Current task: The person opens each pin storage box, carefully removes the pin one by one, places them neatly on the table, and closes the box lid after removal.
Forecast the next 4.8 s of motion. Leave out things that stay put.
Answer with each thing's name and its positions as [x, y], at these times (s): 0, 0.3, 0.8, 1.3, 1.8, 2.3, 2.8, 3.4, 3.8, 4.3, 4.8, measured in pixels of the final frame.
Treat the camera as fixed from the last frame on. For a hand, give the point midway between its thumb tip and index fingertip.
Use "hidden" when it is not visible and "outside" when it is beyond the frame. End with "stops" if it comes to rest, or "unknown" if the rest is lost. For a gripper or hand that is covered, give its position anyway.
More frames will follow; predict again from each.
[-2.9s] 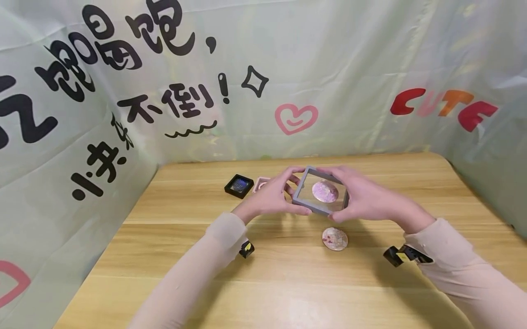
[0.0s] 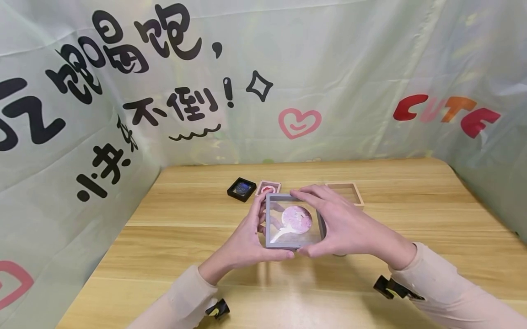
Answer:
gray hinged display box with clear windows: [295, 222] [293, 222] [290, 224] [288, 223] [287, 224] stops
round pink-purple pin: [296, 219] [295, 220] [292, 221] [291, 222] [289, 222] [288, 223] stops
left hand: [287, 220] [286, 221] [284, 223] [282, 223] [282, 224] [280, 227] stops
right hand: [300, 222] [297, 222] [294, 224] [292, 223] [291, 224] [288, 226] [289, 225] [289, 224] stops

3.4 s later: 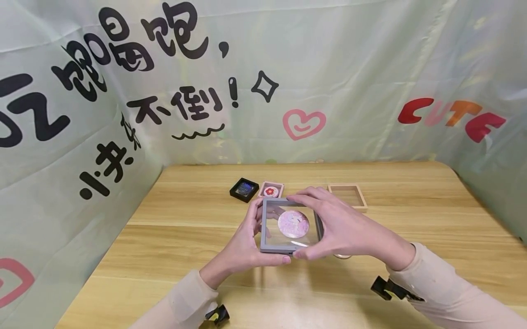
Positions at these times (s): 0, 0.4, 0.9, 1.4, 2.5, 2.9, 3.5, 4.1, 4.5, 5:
round pink-purple pin: [293, 224] [294, 224] [293, 224] [291, 225] [290, 228] [290, 229] [292, 232] stops
left hand: [284, 226] [285, 227] [285, 227] [282, 227] [282, 229] [283, 231] [285, 235] stops
right hand: [295, 225] [295, 225] [295, 224] [295, 221] [297, 207] [300, 192] [304, 182] [311, 179] [314, 176] [315, 177]

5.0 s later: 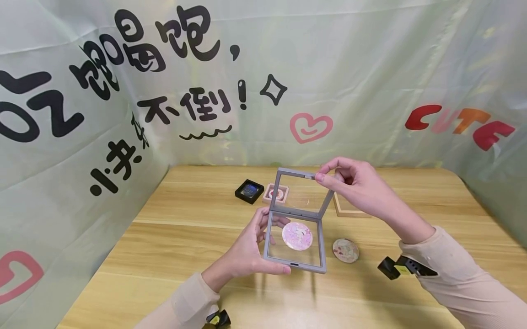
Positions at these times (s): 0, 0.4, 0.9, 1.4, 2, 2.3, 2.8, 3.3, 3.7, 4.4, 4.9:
gray hinged display box with clear windows: [296, 231] [295, 229] [290, 226] [288, 224] [287, 224] [288, 224] [288, 225] [287, 225] [287, 226] [284, 225] [281, 223]
round pink-purple pin: [297, 236] [296, 234] [291, 229] stops
left hand: [290, 239] [288, 237] [284, 233] [281, 231] [281, 232] [281, 233] [282, 233] [281, 233] [280, 233] [277, 232] [274, 232]
right hand: [323, 179] [324, 178] [327, 177] [317, 195] [299, 220] [291, 227] [286, 234] [284, 236] [283, 236] [282, 234] [286, 233]

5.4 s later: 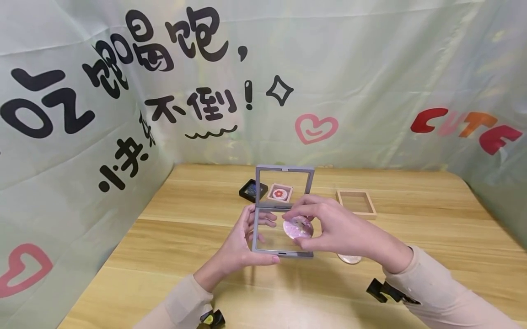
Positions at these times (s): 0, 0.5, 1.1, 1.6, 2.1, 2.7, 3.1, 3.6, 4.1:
round pink-purple pin: [298, 228] [304, 226] [312, 228] [317, 228] [320, 228] [323, 231] [322, 235] [321, 243] [320, 245]
right hand: [296, 231] [302, 230] [309, 230] [314, 231] [318, 231] [321, 233] [320, 239] [320, 247] [319, 250]

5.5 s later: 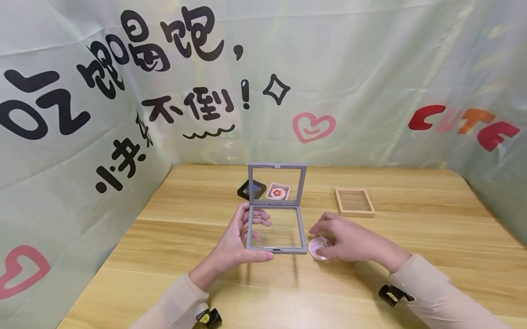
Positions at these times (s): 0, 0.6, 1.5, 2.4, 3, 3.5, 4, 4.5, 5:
gray hinged display box with clear windows: [277, 218] [279, 220] [288, 233] [287, 233] [286, 234] stops
left hand: [271, 228] [274, 231] [282, 242] [282, 242] [281, 241] [279, 240] [278, 239] stops
right hand: [317, 244] [324, 208] [322, 191] [320, 193] [315, 196] [314, 201] [312, 203] [311, 212] [308, 221]

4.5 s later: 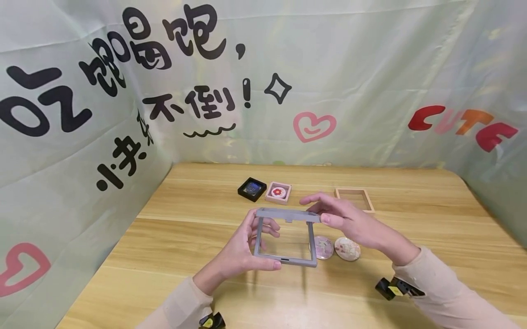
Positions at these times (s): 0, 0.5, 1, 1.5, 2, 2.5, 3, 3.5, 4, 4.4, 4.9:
gray hinged display box with clear windows: [286, 236] [284, 232] [284, 232] [284, 233] [286, 230] [289, 226] [291, 223] [293, 224] [296, 222] [298, 217] [302, 207]
left hand: [281, 237] [279, 234] [280, 232] [281, 232] [278, 228] [274, 222] [274, 221] [278, 221] [284, 226] [290, 224] [291, 214]
right hand: [312, 211] [310, 220] [311, 226] [311, 230] [312, 232] [314, 230] [315, 230] [309, 231] [302, 227] [299, 220] [303, 207]

